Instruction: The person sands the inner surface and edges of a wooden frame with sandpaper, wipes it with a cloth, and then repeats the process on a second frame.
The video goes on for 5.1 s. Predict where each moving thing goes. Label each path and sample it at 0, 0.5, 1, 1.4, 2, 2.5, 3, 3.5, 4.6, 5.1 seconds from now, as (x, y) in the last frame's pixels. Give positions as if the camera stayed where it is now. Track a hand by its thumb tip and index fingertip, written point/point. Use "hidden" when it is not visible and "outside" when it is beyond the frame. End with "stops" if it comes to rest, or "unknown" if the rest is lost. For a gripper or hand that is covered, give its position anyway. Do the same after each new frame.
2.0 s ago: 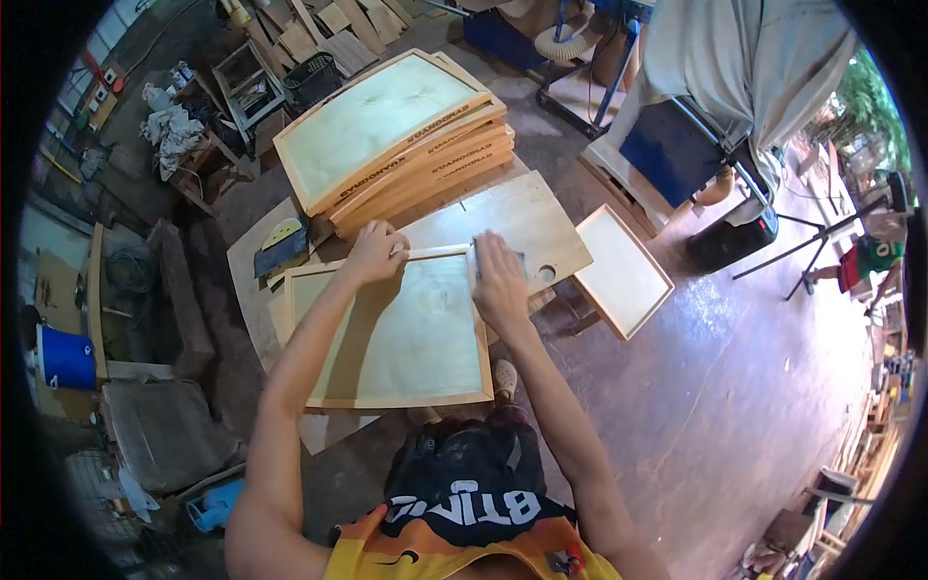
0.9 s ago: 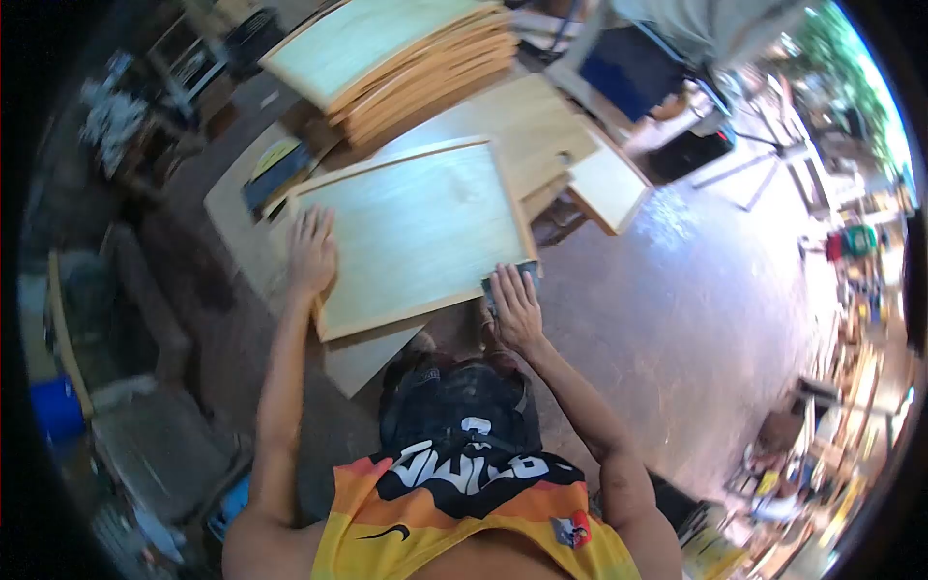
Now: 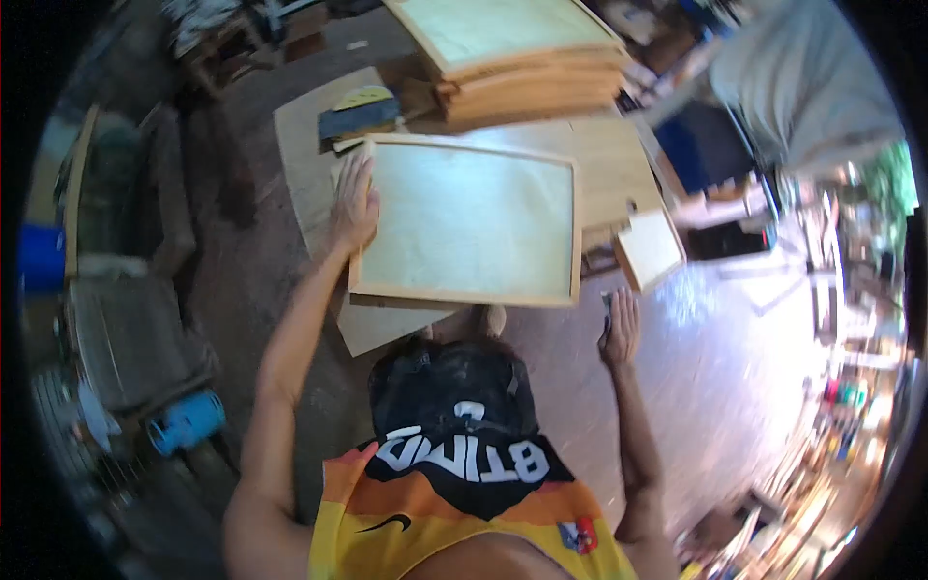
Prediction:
wooden frame with pale panel: (467, 220) (447, 212) (442, 229) (465, 211) (459, 220) (463, 231) (456, 230) (447, 239) (420, 267) (404, 279)
dark gray sandpaper piece: (608, 312) (345, 268) (364, 163) (373, 131) (562, 178) (558, 165) (495, 199) (530, 303) (345, 205) (411, 342)
left hand: (374, 191)/(369, 161) (367, 300)/(358, 290) (375, 279)/(341, 287) (375, 216)/(363, 188) (365, 210)/(371, 178) (361, 228)/(360, 202) (366, 185)/(357, 159) (365, 180)/(361, 168) (391, 353)/(395, 342) (356, 356)/(376, 339)
right hand: (607, 322)/(610, 297) (378, 296)/(341, 299) (374, 177)/(350, 163) (363, 163)/(347, 138) (556, 181)/(557, 165) (562, 168)/(562, 154) (506, 205)/(503, 180) (546, 300)/(537, 287) (335, 228)/(325, 204) (429, 355)/(394, 339)

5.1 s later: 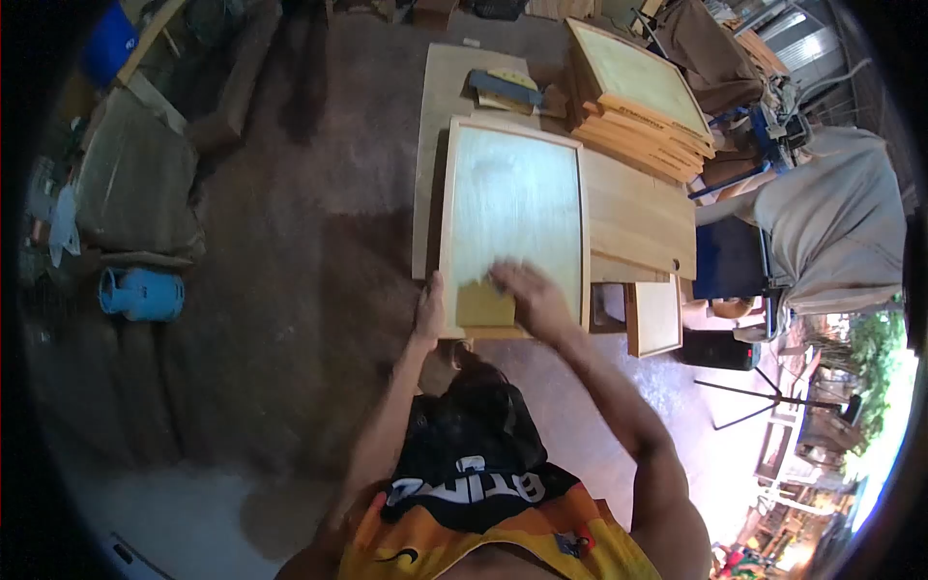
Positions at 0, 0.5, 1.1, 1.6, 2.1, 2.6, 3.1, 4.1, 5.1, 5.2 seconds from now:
wooden frame with pale panel: (515, 225) (516, 215) (514, 223) (513, 231) (518, 225) (522, 220) (521, 216) (532, 216) (511, 225) (502, 210)
dark gray sandpaper piece: (503, 278) (529, 317) (522, 312) (561, 158) (556, 304) (542, 302) (501, 169) (567, 172) (659, 227) (688, 220)
left hand: (435, 273)/(450, 271) (439, 271)/(451, 281) (440, 276)/(447, 284) (436, 272)/(441, 281) (438, 264)/(442, 278) (435, 256)/(450, 267) (419, 289)/(441, 266) (447, 283)/(444, 265) (461, 289)/(441, 279) (432, 279)/(403, 261)
right hand: (510, 298)/(492, 267) (528, 342)/(507, 327) (521, 337)/(505, 314) (553, 174)/(552, 153) (568, 322)/(554, 292) (551, 317)/(545, 285) (488, 187)/(488, 160) (567, 188)/(564, 164) (661, 224)/(662, 214) (691, 213)/(689, 202)

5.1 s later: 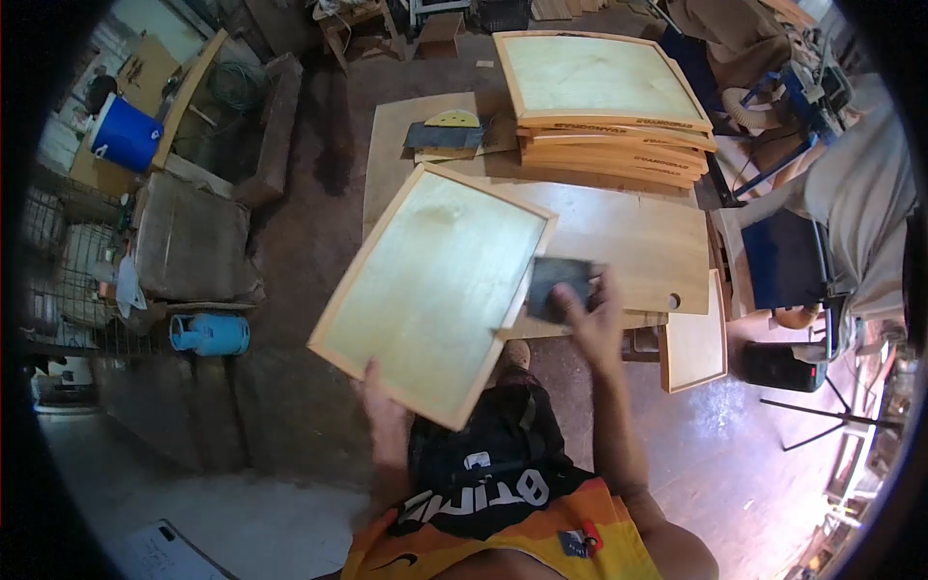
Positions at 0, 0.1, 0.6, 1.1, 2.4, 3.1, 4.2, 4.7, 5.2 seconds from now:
wooden frame with pale panel: (435, 290) (418, 279) (459, 292) (511, 294) (501, 278) (482, 283) (494, 286) (483, 290) (494, 284)
dark gray sandpaper piece: (561, 290) (624, 269) (660, 313) (666, 392) (452, 208) (438, 324) (506, 198) (481, 372) (527, 212)
left hand: (373, 359)/(369, 346) (334, 356)/(325, 338) (441, 197)/(458, 181) (537, 217)/(543, 212) (425, 365)/(427, 362) (414, 366)/(435, 363) (420, 373)/(430, 362) (400, 373)/(429, 359) (427, 377)/(450, 367)
right hand: (559, 286)/(570, 269) (620, 260)/(625, 240) (658, 317)/(675, 303) (665, 400)/(684, 383) (452, 223)/(447, 206) (455, 338)/(435, 314) (499, 216)/(491, 198) (503, 386)/(475, 368) (530, 228)/(526, 201)

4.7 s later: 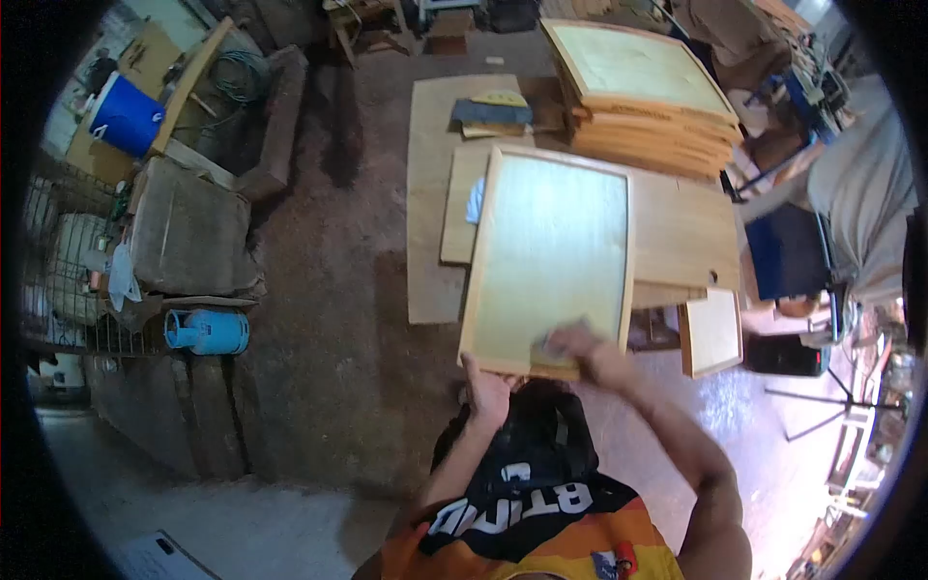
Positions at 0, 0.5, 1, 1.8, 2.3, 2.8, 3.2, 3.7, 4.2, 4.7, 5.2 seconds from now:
wooden frame with pale panel: (551, 261) (555, 258) (552, 257) (551, 250) (545, 246) (546, 254) (542, 256) (536, 248) (312, 201) (239, 180) (298, 242)
dark gray sandpaper piece: (563, 342) (585, 188) (581, 327) (590, 239) (604, 182) (575, 203) (542, 237) (625, 222) (681, 215) stops
white cloth: (476, 200) (476, 200) (476, 200) (476, 200) (476, 200) (476, 200) (476, 200) (476, 200) (506, 184) (205, 197) (215, 213)
left hand: (463, 352)/(489, 338) (492, 356)/(508, 346) (493, 340)/(505, 332) (509, 349)/(522, 348) (495, 343)/(506, 335) (477, 349)/(499, 336) (473, 356)/(492, 339) (462, 309)/(452, 298) (203, 348)/(201, 330) (157, 280)/(177, 227) (229, 287)/(218, 249)
right hand: (575, 359)/(550, 341) (591, 202)/(588, 175) (580, 344)/(570, 319) (594, 256)/(598, 230) (612, 188)/(609, 175) (585, 227)/(576, 205) (548, 264)/(536, 238) (630, 248)/(623, 212) (501, 202)/(506, 174) (186, 254)/(150, 193) (213, 228)/(207, 176)

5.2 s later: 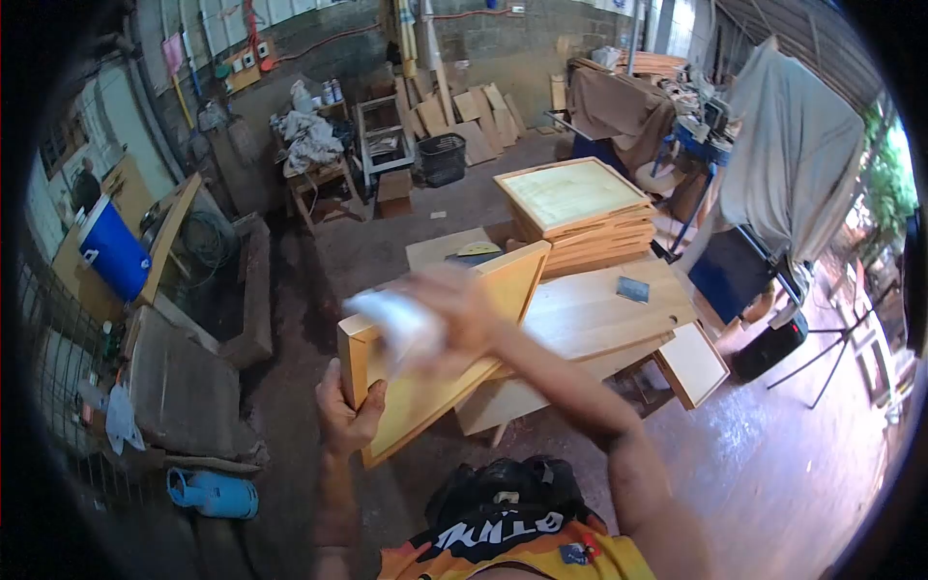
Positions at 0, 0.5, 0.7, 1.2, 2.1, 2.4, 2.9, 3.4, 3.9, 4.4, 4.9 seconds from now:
wooden frame with pale panel: (442, 345) (502, 340) (544, 341) (651, 392) (340, 366) (355, 341) (434, 379) (528, 278) (622, 305) (469, 305) (427, 265)
white cloth: (399, 322) (593, 229) (604, 247) (622, 315) (527, 350) (514, 366) (579, 329) (698, 281) (525, 315) (568, 242) (389, 347)
left hand: (379, 388)/(365, 361) (449, 506)/(380, 473) (516, 546)/(428, 503) (632, 423)/(611, 386) (256, 459)/(235, 436) (275, 443)/(260, 424) (321, 428)/(326, 408) (462, 446)/(446, 407) (610, 425)/(545, 382) (426, 471)/(376, 406) (387, 426)/(340, 380)
right hand: (419, 325)/(405, 294) (606, 242)/(606, 224) (620, 245)/(595, 256) (692, 323)/(708, 268) (534, 347)/(520, 342) (512, 361)/(499, 357) (577, 346)/(578, 335) (714, 299)/(727, 275) (591, 389)/(583, 333) (574, 266)/(589, 234) (425, 392)/(394, 355)

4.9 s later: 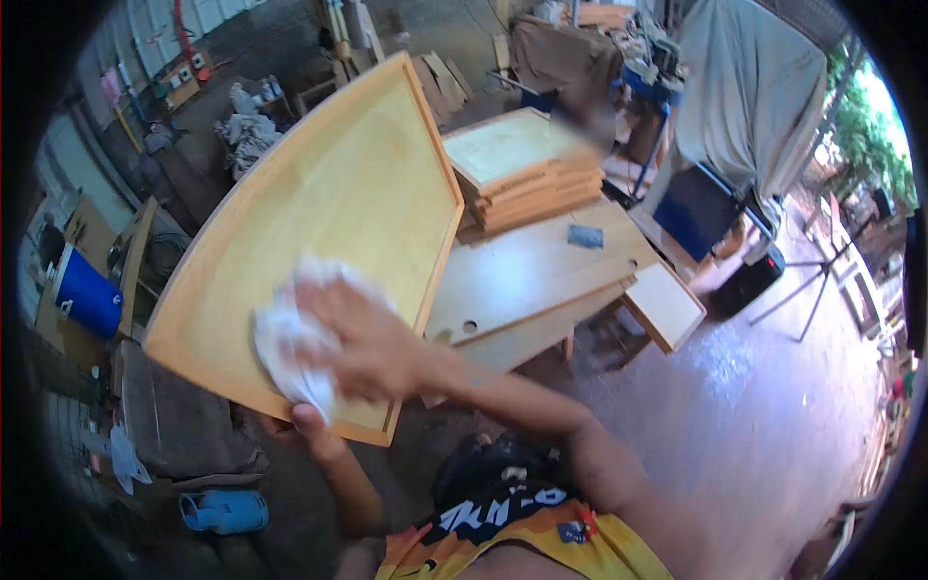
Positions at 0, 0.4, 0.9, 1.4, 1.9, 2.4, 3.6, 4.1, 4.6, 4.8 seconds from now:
wooden frame with pale panel: (326, 246) (344, 261) (750, 269) (731, 271) (665, 296) stops
dark gray sandpaper piece: (584, 235) (584, 235) (584, 235) (584, 235) (584, 235) (584, 235) (580, 234) (679, 129) (652, 182) (657, 202)
white cloth: (312, 333) (515, 226) (520, 232) (524, 239) (524, 239) (524, 239) (524, 239) (524, 239) hidden hidden
wooden frame with pale panel: (505, 145) (505, 145) (505, 145) (505, 145) (505, 145) (505, 145) (511, 136) (553, 97) (661, 209) (601, 224)
left hand: (302, 412)/(264, 373) (248, 415)/(220, 391) (769, 212)/(786, 205) (715, 221)/(704, 224) (642, 256)/(635, 257) (659, 284)/(654, 281) (496, 163)/(488, 147) (534, 56)/(513, 65) (669, 181)/(671, 174) (677, 188)/(649, 172)
right hand: (330, 375)/(288, 342) (526, 235)/(533, 219) (786, 290)/(766, 264) (765, 310)/(763, 319) (702, 317)/(700, 322) (699, 318)/(706, 320) (576, 243)/(578, 222) (669, 121)/(678, 112) (690, 170)/(688, 131) (680, 207)/(677, 171)

